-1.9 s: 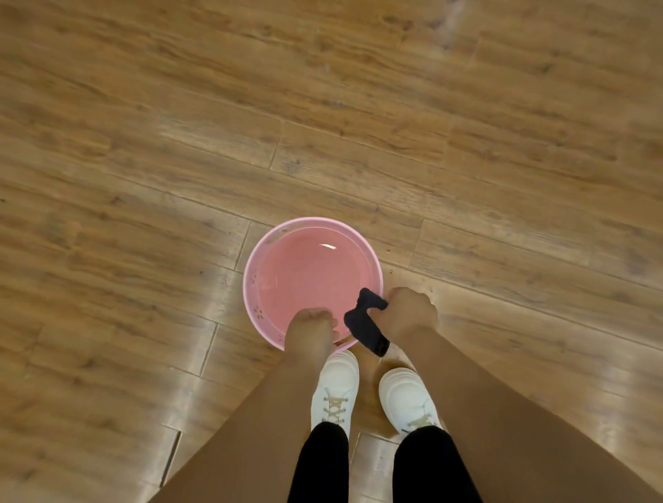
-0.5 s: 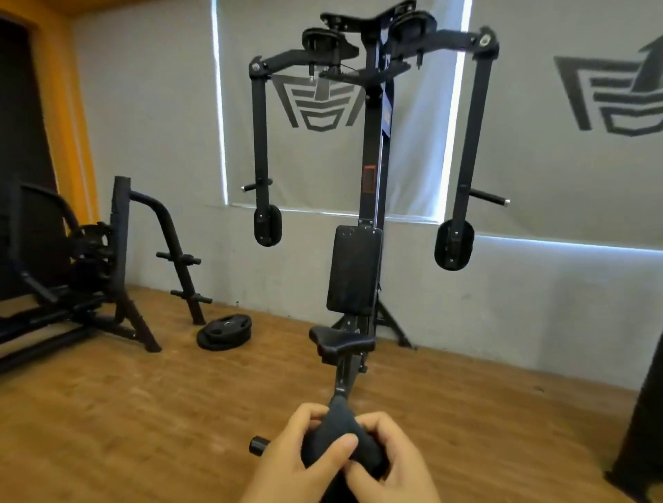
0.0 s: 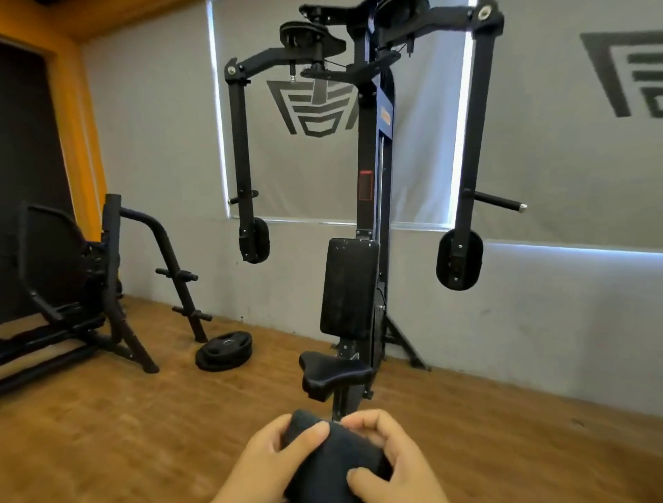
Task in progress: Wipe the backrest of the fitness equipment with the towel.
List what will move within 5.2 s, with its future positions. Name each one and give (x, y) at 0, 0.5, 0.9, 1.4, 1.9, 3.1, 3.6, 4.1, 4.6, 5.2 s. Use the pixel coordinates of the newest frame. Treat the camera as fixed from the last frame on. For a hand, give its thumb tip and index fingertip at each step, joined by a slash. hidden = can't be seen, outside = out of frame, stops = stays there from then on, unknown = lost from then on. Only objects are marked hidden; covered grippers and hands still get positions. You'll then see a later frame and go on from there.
dark gray towel with a loop: (331, 462) (359, 317) (361, 287) (371, 264) (360, 256) (348, 253) (339, 246) (337, 255) (341, 241) (348, 240)
left hand: (340, 427)/(328, 430) (360, 301)/(355, 306) (359, 273)/(358, 278) (365, 253)/(364, 257) (360, 246)/(359, 247) (339, 239)/(336, 234) (336, 241)/(332, 232) (335, 243)/(332, 233) (337, 238)/(333, 231) (346, 245)/(341, 235)

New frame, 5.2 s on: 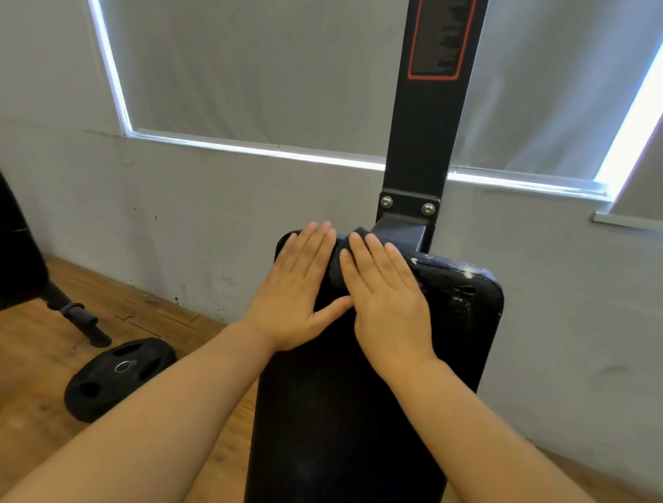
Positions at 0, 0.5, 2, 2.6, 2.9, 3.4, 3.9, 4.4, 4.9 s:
dark gray towel with a loop: (357, 259) (465, 281) (448, 336) (404, 368) (394, 296) (366, 304) (338, 350) (302, 356) (325, 336)
left hand: (351, 291)/(330, 230) (363, 297)/(333, 230) (355, 294)/(334, 227) (325, 272)/(330, 227) (322, 271)/(329, 227) (308, 265)/(327, 226) (341, 297)/(332, 230) (349, 295)/(334, 220) (343, 295)/(334, 230)
right hand: (366, 286)/(355, 248) (477, 307)/(460, 259) (455, 350)/(424, 320) (406, 380)/(378, 350) (398, 314)/(378, 283) (366, 323)/(346, 295) (328, 370)/(311, 341) (283, 394)/(262, 354) (293, 360)/(286, 328)

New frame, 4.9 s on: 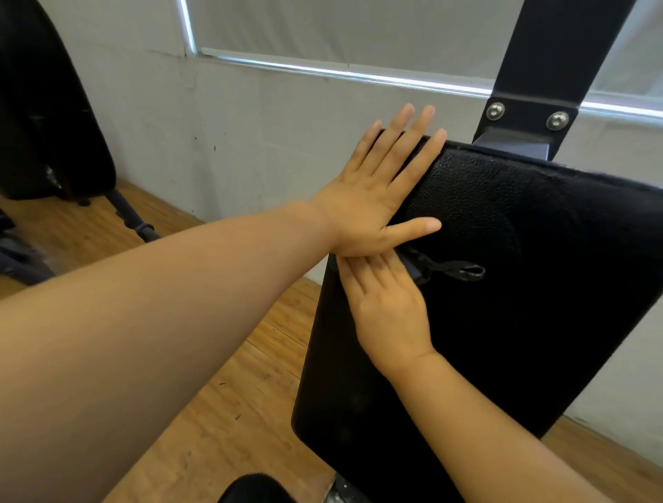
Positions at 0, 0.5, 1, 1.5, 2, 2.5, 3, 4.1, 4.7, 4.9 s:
dark gray towel with a loop: (399, 264) (415, 263) (381, 276) (361, 308) (354, 343) (399, 330) (410, 344) (449, 387) (502, 372) (471, 413)
left hand: (435, 213)/(434, 128) (432, 219)/(433, 141) (434, 229)/(434, 140) (431, 269)/(431, 172) (434, 266)/(433, 170) (434, 272)/(459, 203) (432, 286)/(475, 242) (431, 287)/(473, 242) (447, 305)/(497, 266) (446, 307)/(496, 268)
right hand: (361, 286)/(353, 251) (376, 276)/(366, 251) (350, 296)/(345, 266) (333, 339)/(326, 298) (328, 382)/(313, 341) (383, 360)/(369, 316) (395, 371)/(379, 328) (436, 406)/(415, 369) (489, 384)/(466, 347) (454, 423)/(435, 390)

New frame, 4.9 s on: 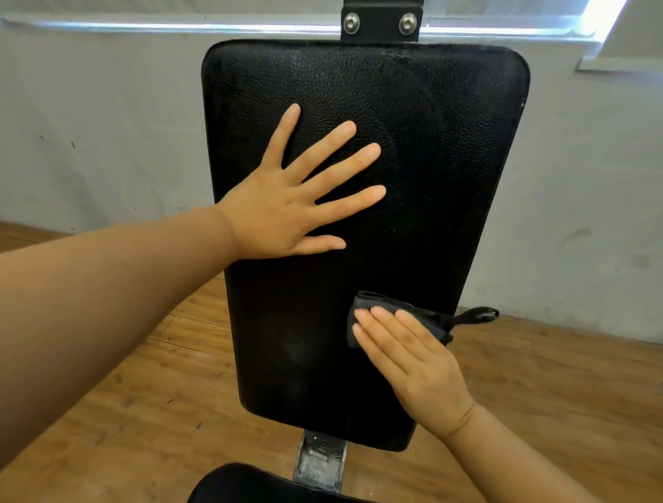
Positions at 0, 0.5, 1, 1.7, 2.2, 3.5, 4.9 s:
dark gray towel with a loop: (396, 319) (422, 277) (410, 317) (384, 338) (361, 332) (312, 332) (270, 348)
left hand: (348, 228)/(380, 171) (352, 227)/(381, 167) (354, 239)/(387, 183) (345, 269)/(382, 225) (337, 269)/(375, 226) (314, 287)/(350, 251) (306, 287)/(341, 252)
right hand: (384, 334)/(360, 310) (413, 293)/(387, 271) (399, 331)/(373, 311) (373, 351)/(348, 327) (355, 346)/(331, 325) (302, 342)/(281, 318) (261, 368)/(242, 344)

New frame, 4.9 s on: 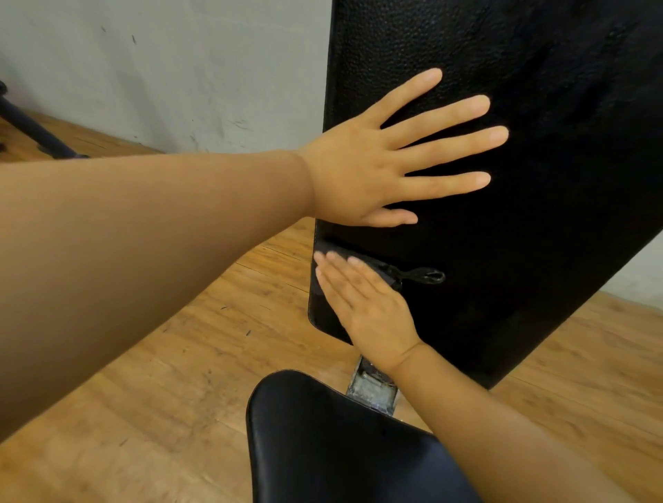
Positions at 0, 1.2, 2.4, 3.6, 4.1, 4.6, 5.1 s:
dark gray towel with a loop: (357, 264) (339, 280) (334, 312) (349, 328) (384, 312) (384, 336) (403, 352)
left hand: (424, 195)/(492, 148) (397, 217)/(455, 175) (373, 256)/(436, 220) (371, 256)/(438, 224) (380, 269)/(454, 257) (403, 279)/(480, 262) (435, 284)/(518, 266)
right hand: (348, 284)/(325, 256) (325, 309)/(307, 276) (328, 346)/(306, 316) (353, 358)/(317, 333) (376, 339)/(351, 306) (380, 365)/(352, 337) (413, 385)/(379, 350)

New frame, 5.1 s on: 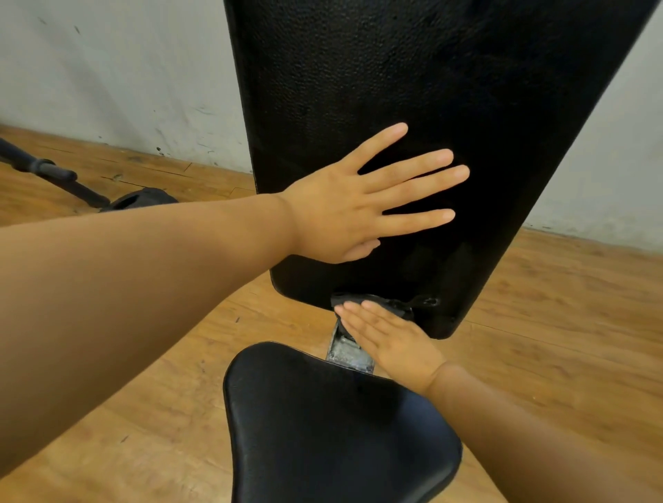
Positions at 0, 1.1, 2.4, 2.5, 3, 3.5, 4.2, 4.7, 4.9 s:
dark gray towel with a loop: (371, 309) (408, 289) (466, 263) (453, 285) (463, 282) (451, 307) (428, 336) (368, 313) (371, 316)
left hand: (382, 229)/(455, 194) (385, 231)/(458, 195) (392, 231)/(467, 196) (393, 232)/(468, 197) (394, 241)/(469, 201) stops
right hand: (384, 340)/(345, 309) (402, 308)/(374, 282) (457, 278)/(429, 255) (445, 300)/(419, 279) (457, 297)/(427, 275) (446, 324)/(416, 300) (429, 357)/(398, 334) (376, 356)/(351, 327) (375, 356)/(350, 326)

